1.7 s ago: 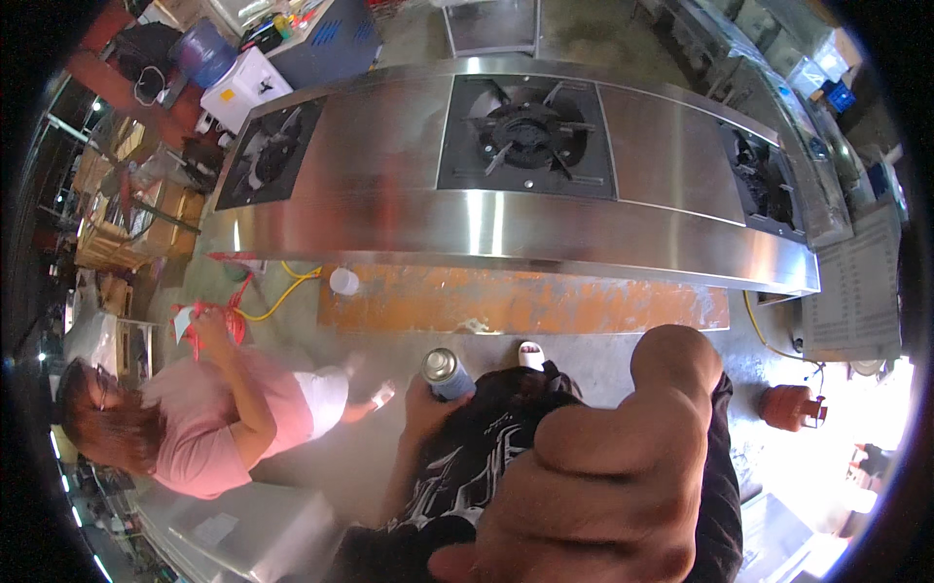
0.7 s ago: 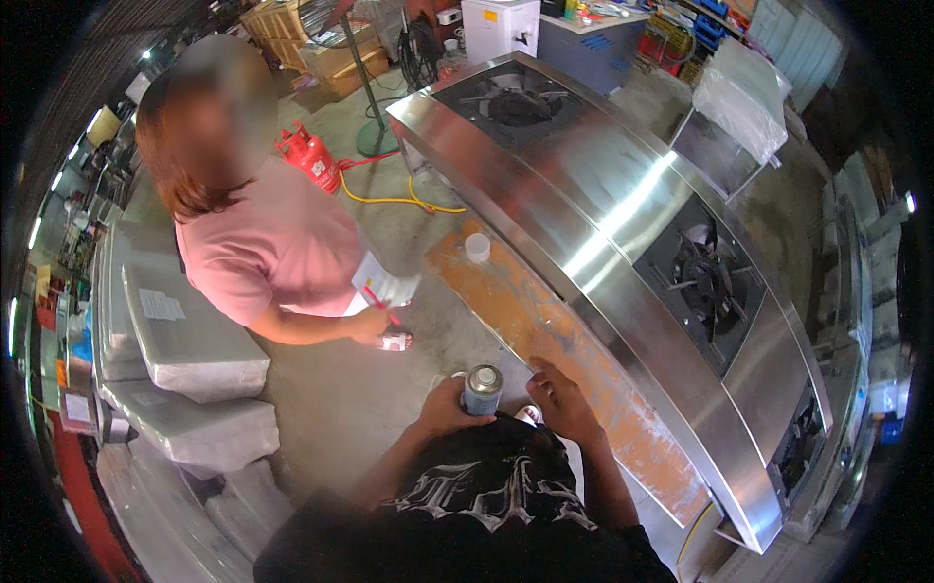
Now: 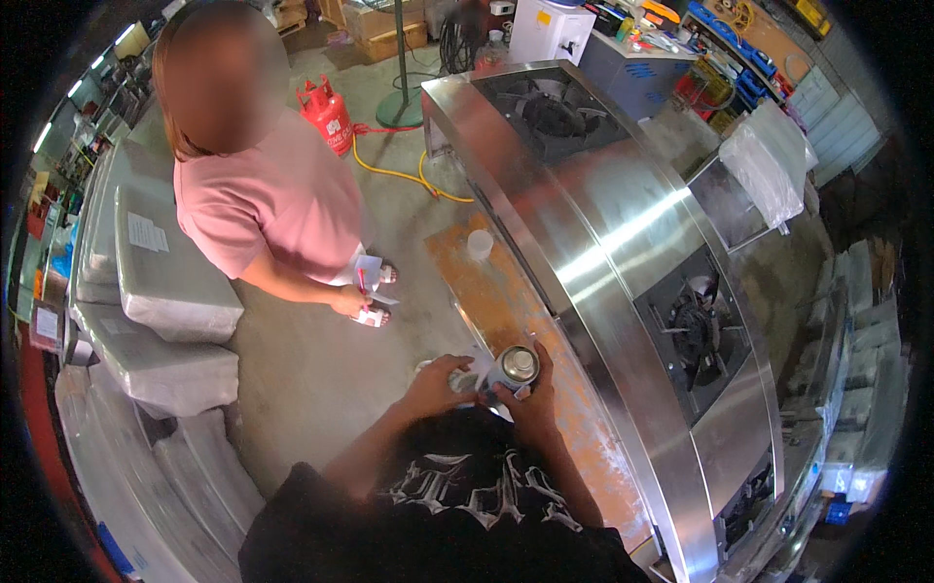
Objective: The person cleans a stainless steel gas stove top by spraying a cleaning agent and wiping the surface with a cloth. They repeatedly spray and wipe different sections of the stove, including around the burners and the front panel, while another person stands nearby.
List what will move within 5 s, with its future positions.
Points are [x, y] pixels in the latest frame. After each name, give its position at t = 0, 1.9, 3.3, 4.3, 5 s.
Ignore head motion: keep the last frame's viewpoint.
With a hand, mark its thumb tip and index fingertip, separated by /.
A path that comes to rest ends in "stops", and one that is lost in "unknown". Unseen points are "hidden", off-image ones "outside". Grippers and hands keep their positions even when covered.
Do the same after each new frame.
aerosol spray can: [511, 373] [556, 408] [556, 407] [553, 398] [533, 354]
stained white cleaning cloth: [467, 377] [457, 184] [462, 183] [435, 297] [378, 393]
left hand: [478, 398]/[469, 360] [476, 185]/[464, 146] [479, 183]/[466, 145] [441, 289]/[432, 265] [373, 389]/[369, 389]
right hand: [499, 386]/[536, 346] [519, 393]/[553, 389] [520, 394]/[556, 393] [520, 384]/[557, 382] [513, 349]/[544, 344]

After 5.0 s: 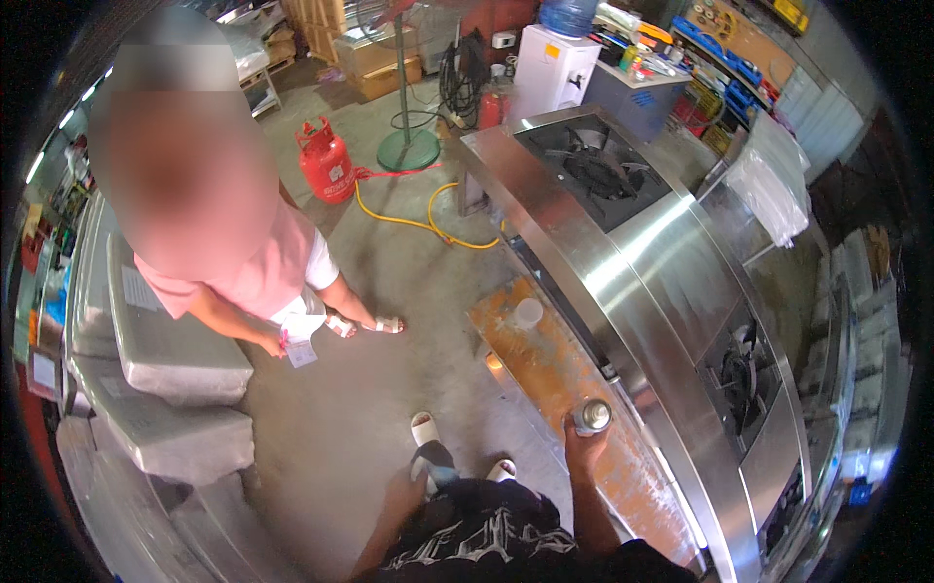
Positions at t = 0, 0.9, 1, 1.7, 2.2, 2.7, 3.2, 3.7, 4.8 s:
aerosol spray can: [590, 418] [521, 323] [528, 319] [500, 259] [496, 254] [495, 252] [508, 295] [560, 408] [642, 357]
stained white cleaning cloth: [430, 472] [442, 365] [448, 355] [447, 340] [436, 310] [431, 304] [437, 287] [508, 253] [519, 230]
left hand: [426, 470]/[419, 468] [428, 349]/[432, 356] [433, 337]/[437, 344] [433, 314]/[435, 324] [420, 288]/[427, 305] [419, 279]/[428, 295] [423, 266]/[432, 274] [496, 241]/[487, 237] [528, 232]/[521, 219]
right hand: [570, 417]/[599, 407] [508, 326]/[544, 283] [508, 317]/[554, 276] [486, 249]/[523, 236] [488, 237]/[526, 230] [491, 234]/[530, 231] [501, 286]/[544, 275] [563, 396]/[608, 385] [674, 323]/[688, 299]

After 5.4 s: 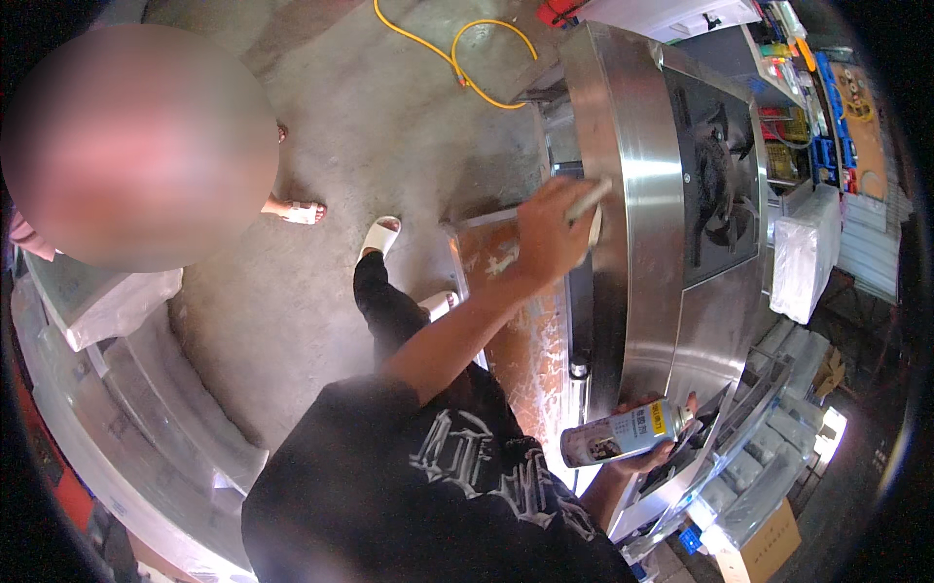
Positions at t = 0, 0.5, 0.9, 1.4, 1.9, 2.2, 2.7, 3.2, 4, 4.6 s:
aerosol spray can: [625, 433] [621, 430] [620, 431] [623, 434] [623, 431] [624, 431] [623, 432] [622, 432] [688, 464] [624, 397]
stained white cleaning cloth: [588, 207] [588, 200] [589, 205] [590, 199] [593, 202] [594, 196] [592, 180] [592, 183] [529, 285] [500, 283]
left hand: [595, 217]/[601, 197] [592, 210]/[597, 190] [591, 209]/[597, 185] [591, 199]/[597, 173] [596, 202]/[604, 176] [596, 221]/[602, 198] [594, 205]/[599, 181] [594, 210]/[598, 187] [539, 243]/[532, 227] [514, 248]/[504, 225]
right hand: [673, 448]/[694, 396] [667, 447]/[688, 398] [668, 445]/[688, 394] [671, 448]/[691, 395] [671, 445]/[690, 392] [673, 445]/[691, 393] [673, 451]/[690, 392] [671, 448]/[691, 392] [723, 516]/[772, 416] [675, 402]/[691, 353]

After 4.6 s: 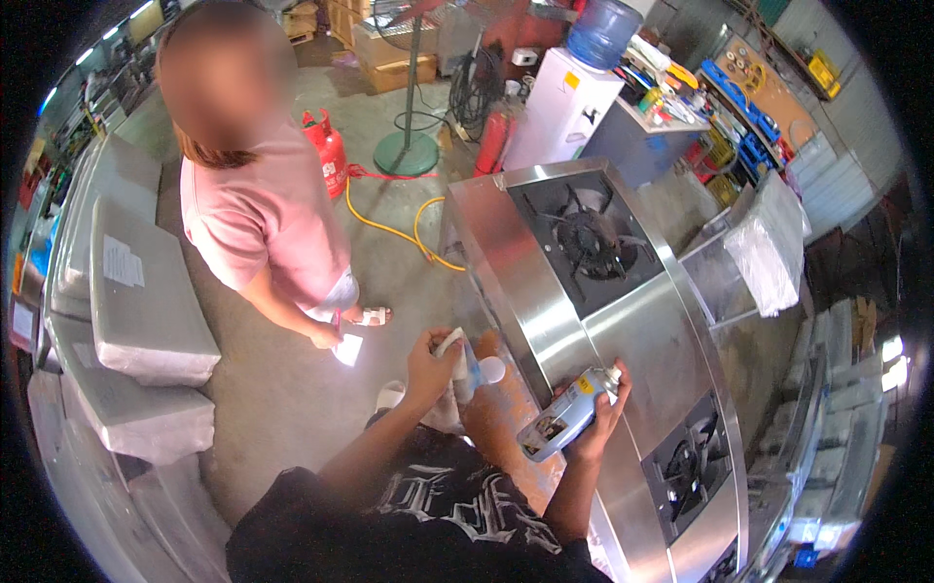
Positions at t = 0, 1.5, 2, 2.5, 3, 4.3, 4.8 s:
aerosol spray can: [566, 414] [498, 424] [486, 401] [439, 338] [417, 269] [417, 292] [450, 424]
stained white cleaning cloth: [457, 372] [431, 311] [476, 278] [382, 359] [353, 356] [364, 334] [478, 275]
left hand: [457, 344]/[449, 333] [431, 280]/[431, 277] [481, 263]/[480, 258] [387, 339]/[384, 337] [349, 344]/[348, 345] [367, 317]/[365, 314] [483, 261]/[481, 255]
right hand: [603, 395]/[616, 363] [499, 434]/[545, 441] [501, 428]/[553, 431] [474, 365]/[518, 355] [453, 274]/[490, 271] [458, 300]/[496, 297] [492, 436]/[528, 442]

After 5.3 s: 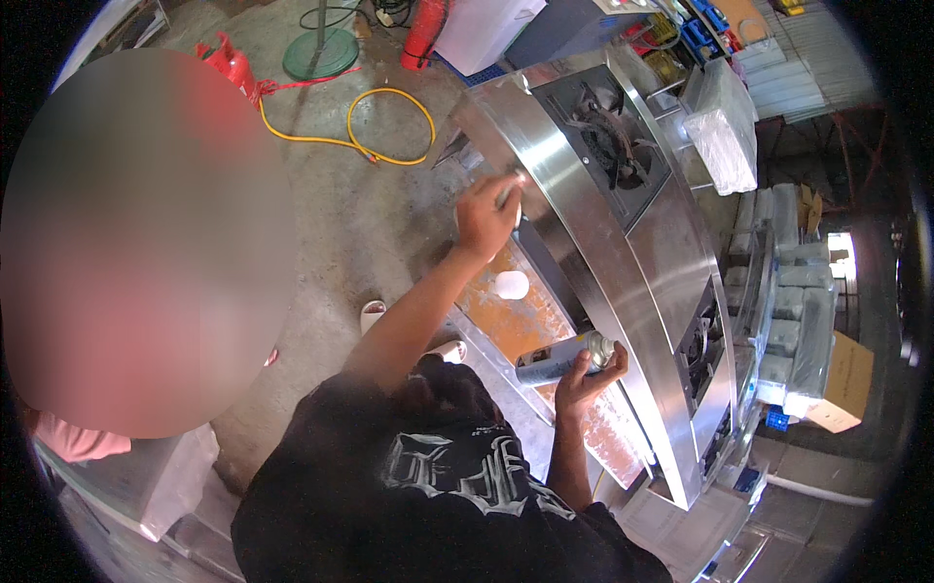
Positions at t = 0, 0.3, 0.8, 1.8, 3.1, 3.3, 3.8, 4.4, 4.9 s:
stained white cleaning cloth: [514, 198] [420, 282] [417, 389] [415, 325] [372, 105] [377, 117] [481, 163] [578, 290] [491, 139]
left hand: [514, 188]/[513, 178] [413, 266]/[407, 262] [405, 365]/[397, 362] [422, 297]/[414, 287] [371, 72]/[382, 83] [354, 85]/[366, 101] [437, 44]/[447, 86] [427, 36]/[424, 53] [430, 29]/[453, 47]
right hand: [582, 350]/[616, 344] [562, 356]/[606, 339] [553, 348]/[593, 327] [550, 373]/[564, 366] [373, 104]/[386, 109] [370, 103]/[393, 132] [472, 145]/[488, 175] [580, 261]/[576, 296] [480, 121]/[489, 142]

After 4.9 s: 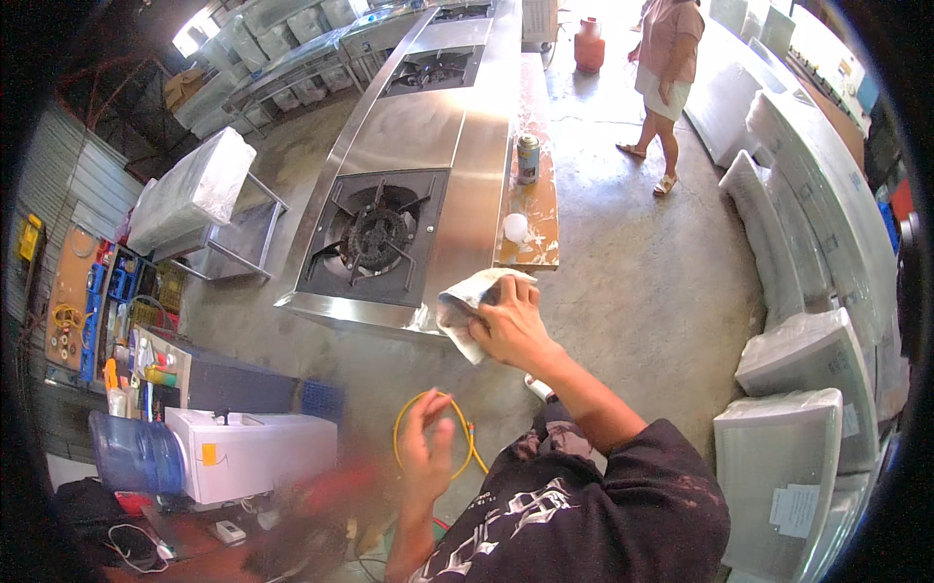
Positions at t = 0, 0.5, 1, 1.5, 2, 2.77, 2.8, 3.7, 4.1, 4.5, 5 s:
stained white cleaning cloth: [476, 306] [473, 271] [476, 262] [464, 265] [485, 131] [461, 272] [461, 275] [542, 317] [540, 320] [482, 300] [466, 283]
left hand: [448, 422]/[436, 396] [492, 312]/[477, 286] [444, 300]/[446, 290] [504, 314]/[458, 260] [521, 182]/[478, 135] [508, 360]/[458, 296] [505, 358]/[458, 297] [566, 425]/[519, 394] [587, 422]/[547, 423] [430, 285]/[396, 261] [426, 281]/[408, 255]
right hand: [471, 324]/[476, 306] [467, 256]/[462, 246] [473, 264]/[471, 246] [467, 286]/[453, 257] [486, 148]/[474, 135] [472, 308]/[453, 290] [471, 310]/[453, 292] [562, 314]/[560, 286] [604, 327]/[585, 288] [481, 270]/[474, 252] [473, 303]/[447, 276]

